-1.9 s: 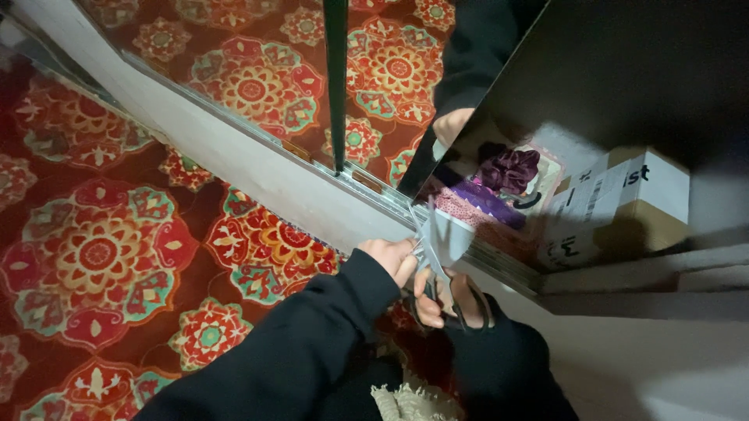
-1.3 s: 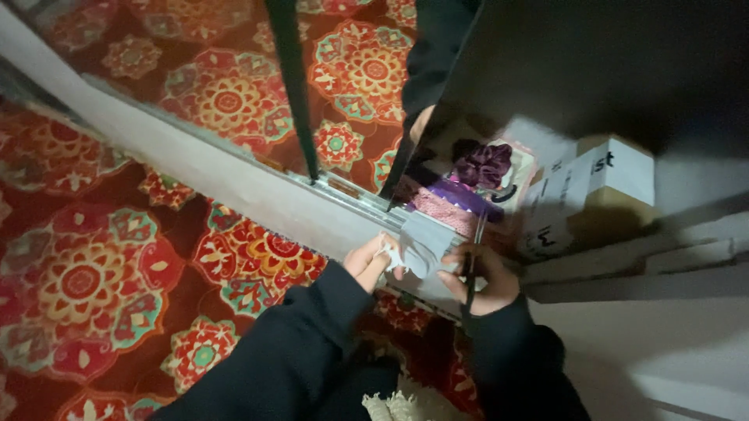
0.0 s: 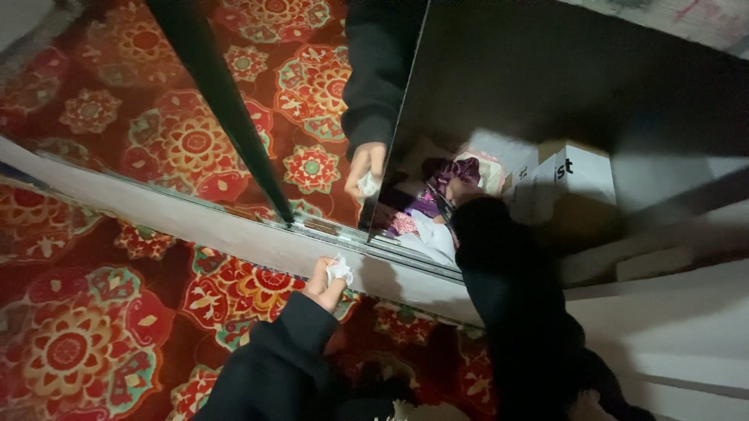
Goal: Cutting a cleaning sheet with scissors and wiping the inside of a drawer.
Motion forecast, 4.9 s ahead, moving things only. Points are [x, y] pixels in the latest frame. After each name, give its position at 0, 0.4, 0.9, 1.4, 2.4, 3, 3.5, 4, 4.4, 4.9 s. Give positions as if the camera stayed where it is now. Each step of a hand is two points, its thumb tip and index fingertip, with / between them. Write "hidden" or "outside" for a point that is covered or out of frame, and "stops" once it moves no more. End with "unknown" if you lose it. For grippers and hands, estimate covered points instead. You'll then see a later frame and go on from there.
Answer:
small white cleaning sheet piece: [341, 271] [313, 268] [308, 269] [317, 259] [394, 277] [400, 274] [423, 292] [474, 389] outside outside
mirrored sliding wardrobe door: [314, 111] [314, 111] [314, 111] [329, 117] [419, 133] [413, 129] [402, 149] [402, 149] [402, 149] hidden
left hand: [340, 284]/[339, 273] [320, 277]/[320, 268] [315, 277]/[312, 273] [325, 269]/[320, 267] [387, 280]/[399, 247] [395, 274]/[416, 256] [425, 278]/[434, 278] [482, 374]/[519, 355] outside outside
right hand: [433, 202]/[443, 200] [418, 200]/[423, 198] [360, 240]/[369, 232] [382, 238]/[386, 236] [500, 291]/[491, 291] [449, 330]/[442, 324] [488, 331]/[481, 323] [446, 407]/[485, 407] outside outside

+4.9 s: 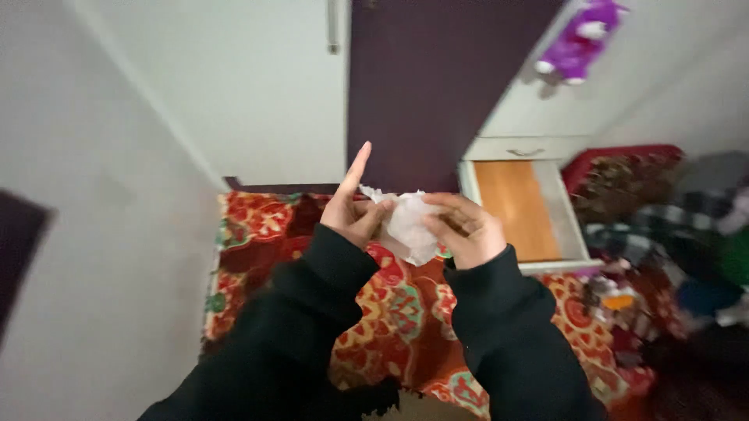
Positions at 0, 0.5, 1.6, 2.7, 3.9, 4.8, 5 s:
small white cleaning sheet piece: [407, 225] [615, 251] outside outside outside [655, 214] [611, 235]
left hand: [391, 201]/[364, 148] [598, 227]/[605, 208] [743, 131]/[732, 129] outside outside [539, 248]/[540, 245] [501, 256]/[499, 253]
right hand: [421, 221]/[427, 197] [638, 248]/[662, 232] outside outside outside [665, 212]/[654, 204] [616, 233]/[610, 227]

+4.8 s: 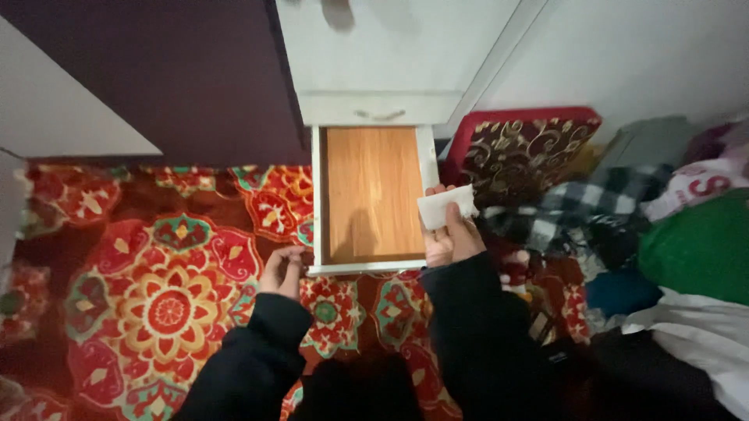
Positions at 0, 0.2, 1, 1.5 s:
small white cleaning sheet piece: [446, 207] [439, 231] [435, 223] [425, 224]
left hand: [297, 254]/[304, 248] [307, 255]/[309, 250] [317, 239]/[301, 226] [317, 239]/[308, 239]
right hand: [454, 206]/[451, 191] [442, 228]/[442, 218] [435, 223]/[440, 220] [427, 228]/[428, 223]

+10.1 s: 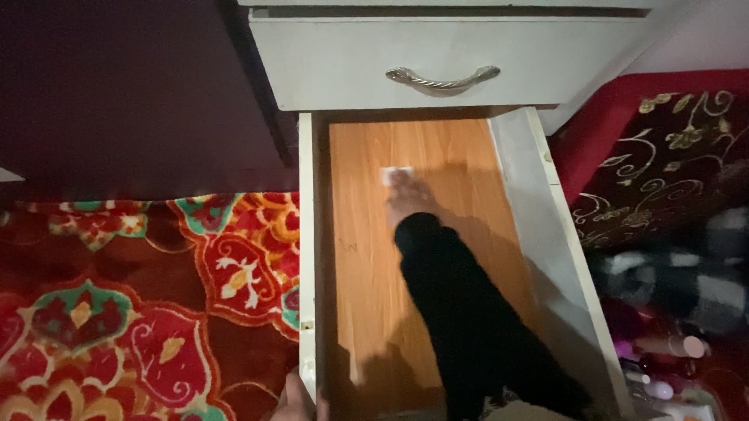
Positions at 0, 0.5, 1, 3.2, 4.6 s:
small white cleaning sheet piece: [397, 177] [474, 194] [335, 221] [464, 249] [343, 363]
left hand: [321, 391]/[309, 373] [315, 397]/[293, 378] [319, 394]/[294, 387] [317, 388]/[293, 381] [328, 378]/[311, 381]
right hand: [398, 195]/[394, 174] [455, 216]/[462, 206] [323, 257]/[324, 231] [458, 275]/[457, 249] [373, 385]/[354, 377]

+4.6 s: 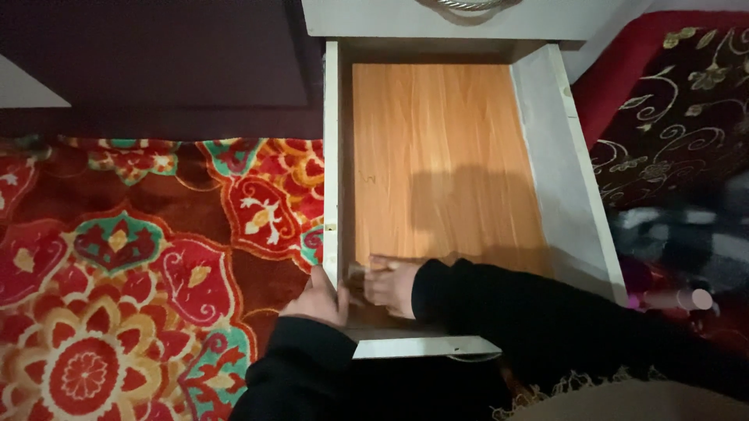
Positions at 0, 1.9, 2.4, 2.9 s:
small white cleaning sheet piece: [357, 276] [533, 303] [526, 317] [524, 264]
left hand: [343, 287]/[327, 289] [332, 282]/[307, 278] [497, 324]/[526, 316] [511, 291]/[533, 282]
right hand: [382, 302]/[366, 294] [599, 322]/[567, 305] [609, 360]/[583, 340] [569, 386]/[561, 360]

